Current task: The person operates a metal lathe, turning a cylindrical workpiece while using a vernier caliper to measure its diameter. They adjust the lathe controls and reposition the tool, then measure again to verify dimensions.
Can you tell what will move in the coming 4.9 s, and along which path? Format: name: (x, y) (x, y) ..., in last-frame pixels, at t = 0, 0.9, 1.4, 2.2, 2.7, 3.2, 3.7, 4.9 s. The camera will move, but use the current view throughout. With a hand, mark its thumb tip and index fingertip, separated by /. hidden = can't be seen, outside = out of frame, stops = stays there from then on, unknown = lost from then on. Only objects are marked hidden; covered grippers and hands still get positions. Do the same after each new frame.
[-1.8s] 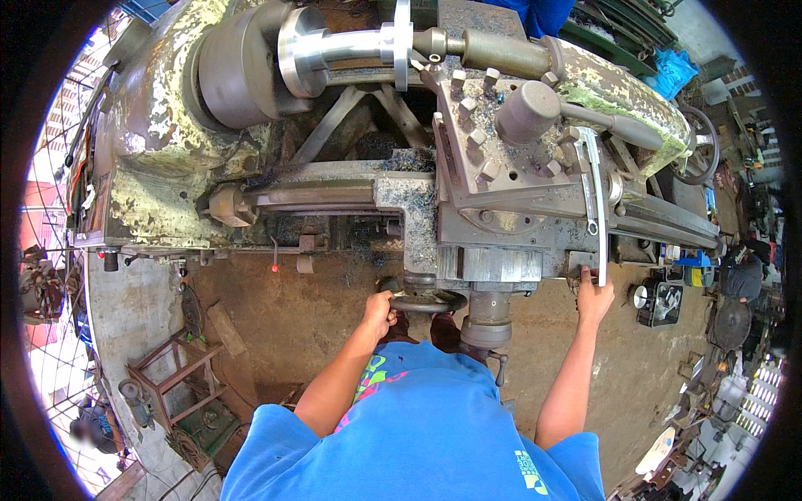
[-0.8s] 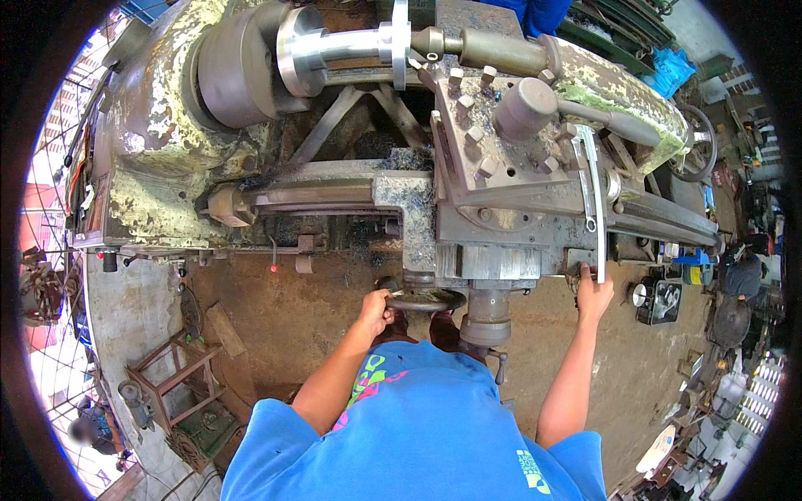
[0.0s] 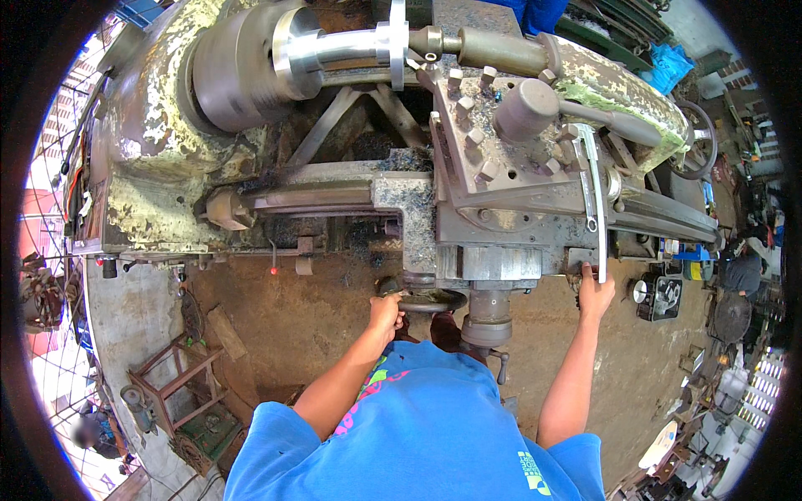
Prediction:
left hand: (398, 295)/(399, 301) (395, 295)/(396, 304) (394, 295)/(394, 303) (391, 294)/(393, 301) (389, 293)/(391, 300) (388, 292)/(389, 300) (400, 291)/(377, 293) (420, 293)/(372, 286)

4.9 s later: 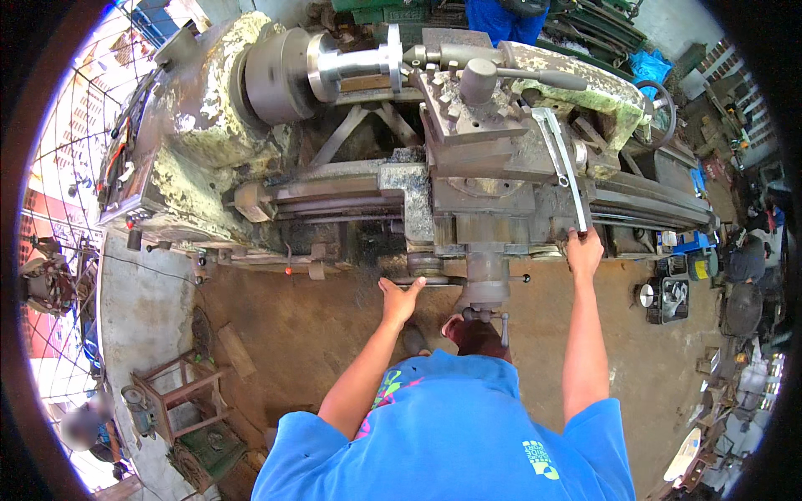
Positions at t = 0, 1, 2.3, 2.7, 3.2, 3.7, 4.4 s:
left hand: (424, 278)/(380, 280) (416, 282)/(377, 284) (409, 282)/(379, 284) (406, 278)/(407, 287) (403, 275)/(406, 284) stops
right hand: (573, 229)/(580, 233) (574, 231)/(580, 236) (556, 271)/(552, 272) (532, 272)/(524, 279) (534, 275)/(526, 281) (531, 277)/(524, 281) (521, 288)/(517, 288)

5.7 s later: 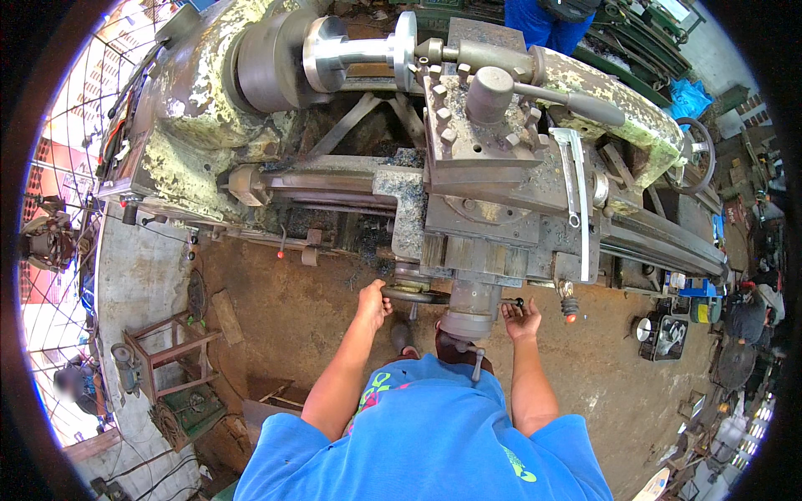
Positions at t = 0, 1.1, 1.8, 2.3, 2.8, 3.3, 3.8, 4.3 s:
right hand: (532, 298)/(519, 302) (560, 301)/(552, 300) (578, 279)/(578, 284) (578, 278)/(578, 283) (578, 278)/(578, 283) (577, 278)/(577, 282) (578, 277)/(577, 282) (538, 314)/(552, 309)

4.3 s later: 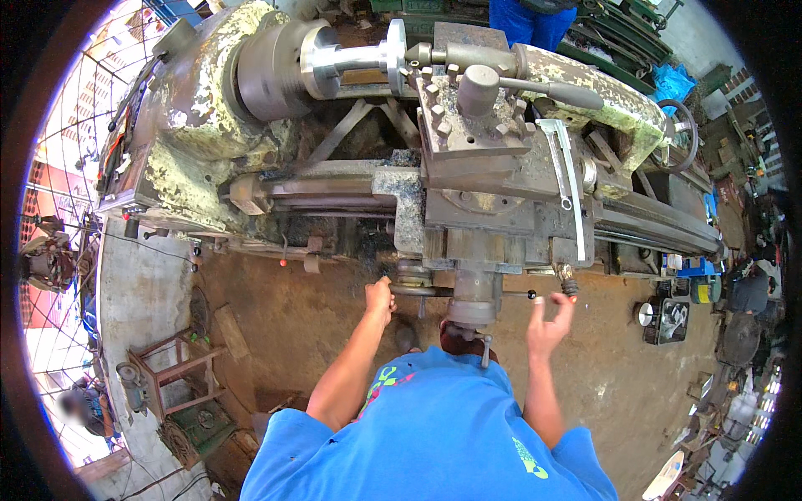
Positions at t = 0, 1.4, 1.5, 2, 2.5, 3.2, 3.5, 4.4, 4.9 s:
steel vernier caliper: (574, 185) (574, 185) (574, 185) (574, 185) (574, 185) (574, 185) (574, 185) (607, 174) (636, 68)
left hand: (387, 278)/(387, 285) (400, 268)/(395, 274) (408, 270)/(401, 275) (377, 269)/(393, 279) (399, 274)/(379, 274) (389, 306)/(368, 296) (523, 268)/(506, 254) (597, 255)/(602, 265) (648, 157)/(640, 157)
right hand: (540, 300)/(553, 294) (459, 324)/(484, 298) (459, 326)/(489, 299) (481, 321)/(482, 316) (481, 319)/(482, 317) (551, 298)/(553, 297) (551, 277)/(551, 276) (574, 278)/(575, 280) (662, 33)/(646, 36)

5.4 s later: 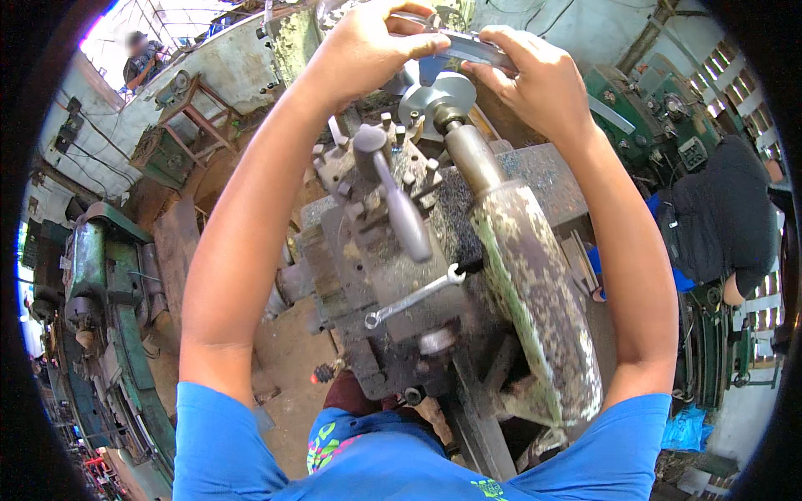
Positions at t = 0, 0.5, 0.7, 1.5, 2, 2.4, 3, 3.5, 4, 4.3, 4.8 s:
steel vernier caliper: (489, 55) (474, 58) (471, 70) (464, 87) stops
left hand: (440, 37)/(435, 23) (426, 51)/(423, 49) (427, 64)/(424, 63) (421, 85)/(419, 78) (413, 86)/(411, 75) (411, 86)/(411, 75) (413, 84)/(418, 70) (412, 88)/(412, 75) stops
right hand: (469, 66)/(480, 33) (499, 71)/(503, 54) (504, 80)/(505, 65) (483, 91)/(487, 85) (477, 90)/(479, 86) (478, 91)/(479, 88) stops

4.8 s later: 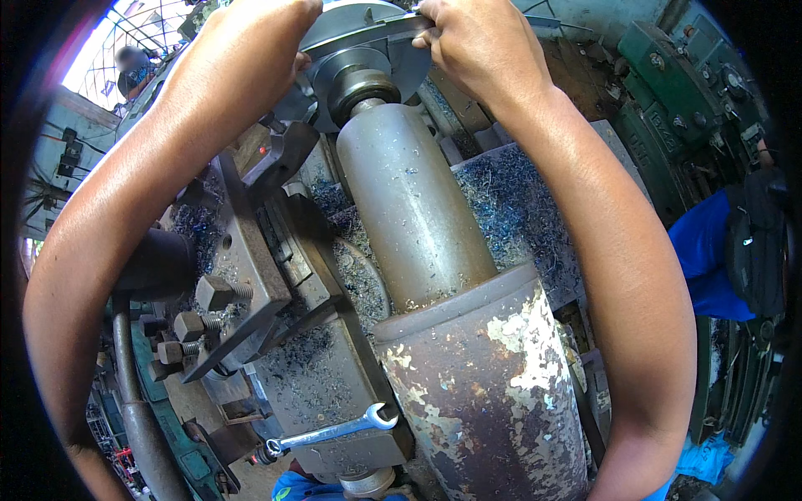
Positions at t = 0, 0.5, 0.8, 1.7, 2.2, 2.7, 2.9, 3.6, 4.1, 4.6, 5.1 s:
left hand: (293, 54)/(281, 36) (292, 51)/(280, 34) (292, 49)/(282, 30) (297, 41)/(285, 23) (302, 39)/(286, 23) (297, 36)/(278, 23) (302, 34)/(282, 21) (293, 43)/(276, 29) (294, 53)/(274, 38) (295, 56)/(284, 30) (291, 60)/(276, 48)
right hand: (428, 24)/(433, 29) (427, 23)/(434, 29) (427, 22)/(434, 27) (431, 16)/(438, 23) (434, 18)/(441, 19) (439, 16)/(444, 16) (437, 17)/(444, 18) (430, 23)/(442, 22) (426, 29)/(437, 26) (428, 32)/(437, 31) (431, 33)/(432, 22)

